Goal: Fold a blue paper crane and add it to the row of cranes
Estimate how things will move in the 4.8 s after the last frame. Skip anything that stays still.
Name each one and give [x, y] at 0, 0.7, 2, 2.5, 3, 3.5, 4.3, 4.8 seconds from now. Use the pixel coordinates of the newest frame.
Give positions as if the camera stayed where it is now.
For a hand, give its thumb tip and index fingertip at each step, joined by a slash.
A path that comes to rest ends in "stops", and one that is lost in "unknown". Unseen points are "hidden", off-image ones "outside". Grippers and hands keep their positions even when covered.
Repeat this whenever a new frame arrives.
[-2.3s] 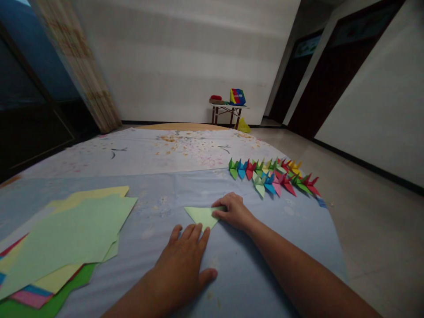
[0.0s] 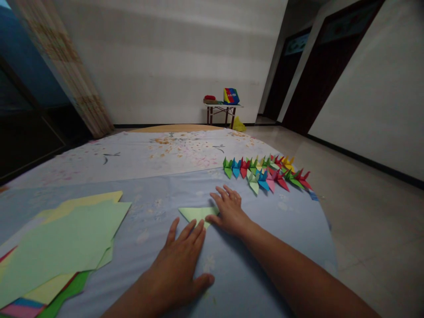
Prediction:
light green folded origami paper: [199, 215] [199, 216] [203, 215] [199, 202] [198, 204] [192, 207] [200, 217] [202, 212]
left hand: [212, 281]/[210, 233] [211, 285]/[207, 236] [196, 224]/[196, 216] [200, 216]/[196, 214] [201, 214]/[191, 204] [203, 214]/[193, 203] [196, 217]/[196, 203] [201, 220]/[199, 204]
right hand: [209, 216]/[212, 193] [208, 209]/[212, 190] [212, 220]/[211, 209] [209, 213]/[212, 211] [204, 217]/[202, 217] [201, 220]/[204, 220] [206, 215]/[207, 198] [204, 220]/[201, 194]

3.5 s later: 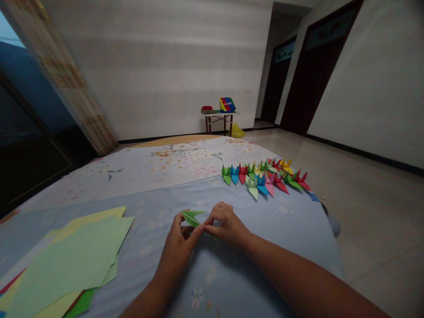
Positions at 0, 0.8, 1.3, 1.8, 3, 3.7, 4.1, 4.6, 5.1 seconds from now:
light green folded origami paper: [192, 217] [201, 226] [202, 221] [209, 234] [211, 239] [214, 237] [214, 239] [213, 238] [208, 236]
left hand: [202, 224]/[193, 213] [196, 226]/[196, 212] [202, 229]/[199, 214] [198, 234]/[205, 221] [196, 242]/[208, 228] [205, 243]/[212, 229] [210, 246]/[213, 229] [210, 246]/[213, 230] [203, 236]/[204, 220]
right hand: [202, 230]/[205, 229] [206, 225]/[206, 207] [205, 229]/[200, 203] [214, 224]/[206, 223] [218, 225]/[212, 226] [220, 219]/[213, 217] [215, 228]/[208, 224] [225, 231]/[219, 232] [213, 229]/[212, 223]

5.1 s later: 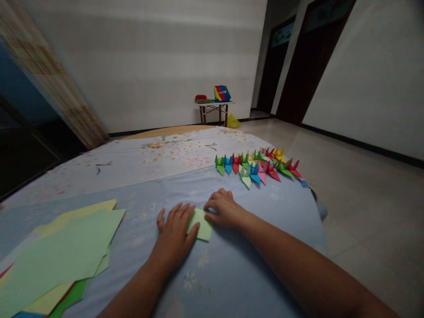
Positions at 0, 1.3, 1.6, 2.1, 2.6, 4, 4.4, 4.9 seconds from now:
light green folded origami paper: [201, 224] [198, 228] [202, 214] [206, 220] [206, 224] [204, 219] stops
left hand: [196, 225]/[196, 210] [193, 210]/[196, 212] [193, 211]/[197, 212] [194, 223]/[197, 213] [208, 240]/[209, 223] [210, 255]/[213, 234] [211, 252]/[212, 233] [206, 245]/[206, 229]
right hand: [206, 218]/[204, 212] [200, 211]/[201, 212] [205, 201]/[207, 201] [206, 206]/[207, 206] [204, 214]/[198, 212] [210, 223]/[204, 208] [217, 214]/[212, 204] [216, 209]/[214, 202]

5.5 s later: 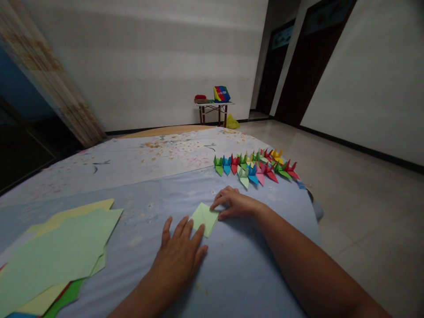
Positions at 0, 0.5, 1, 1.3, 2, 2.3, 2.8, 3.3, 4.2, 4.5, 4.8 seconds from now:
left hand: [205, 245]/[204, 229] [202, 234]/[199, 222] [196, 230]/[201, 217] [194, 232]/[202, 220] [200, 230]/[203, 222] [199, 228]/[202, 221] [200, 231]/[204, 226] [199, 234]/[205, 232] [187, 242]/[203, 235] [188, 241]/[204, 234] [186, 242]/[200, 241]
right hand: [219, 221]/[211, 211] [215, 215]/[210, 210] [214, 212]/[212, 211] [217, 219]/[212, 215] [215, 216]/[211, 217] [219, 210]/[211, 206] [214, 219]/[209, 215] [208, 215]/[209, 214] stops

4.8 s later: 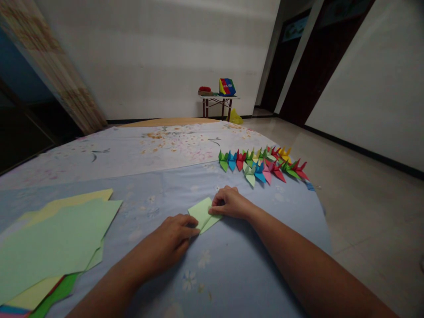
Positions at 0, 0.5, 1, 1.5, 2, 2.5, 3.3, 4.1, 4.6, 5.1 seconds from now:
right hand: [210, 212]/[214, 211] [209, 211]/[214, 210] [209, 211]/[214, 210] [209, 211]/[214, 210] [209, 212]/[213, 210] [209, 211]/[214, 210] [207, 211]/[212, 209] [206, 213]/[212, 207] [208, 206]/[216, 203] [205, 214]/[213, 202]

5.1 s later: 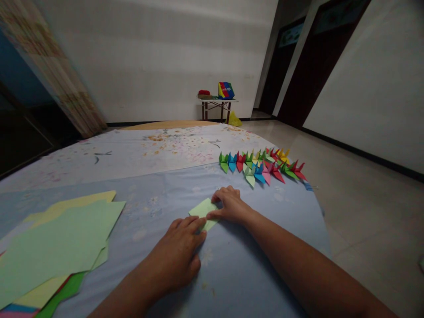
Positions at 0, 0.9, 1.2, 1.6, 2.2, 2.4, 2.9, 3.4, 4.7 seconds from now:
left hand: [193, 258]/[210, 237] [193, 260]/[212, 236] [190, 227]/[200, 215] [195, 229]/[203, 221] [201, 240]/[210, 239] [202, 241]/[210, 241] [203, 243]/[213, 243] [203, 258]/[213, 247] [195, 230]/[201, 222]
right hand: [206, 214]/[214, 202] [213, 208]/[216, 200] [211, 209]/[213, 205] [206, 210]/[206, 205] stops

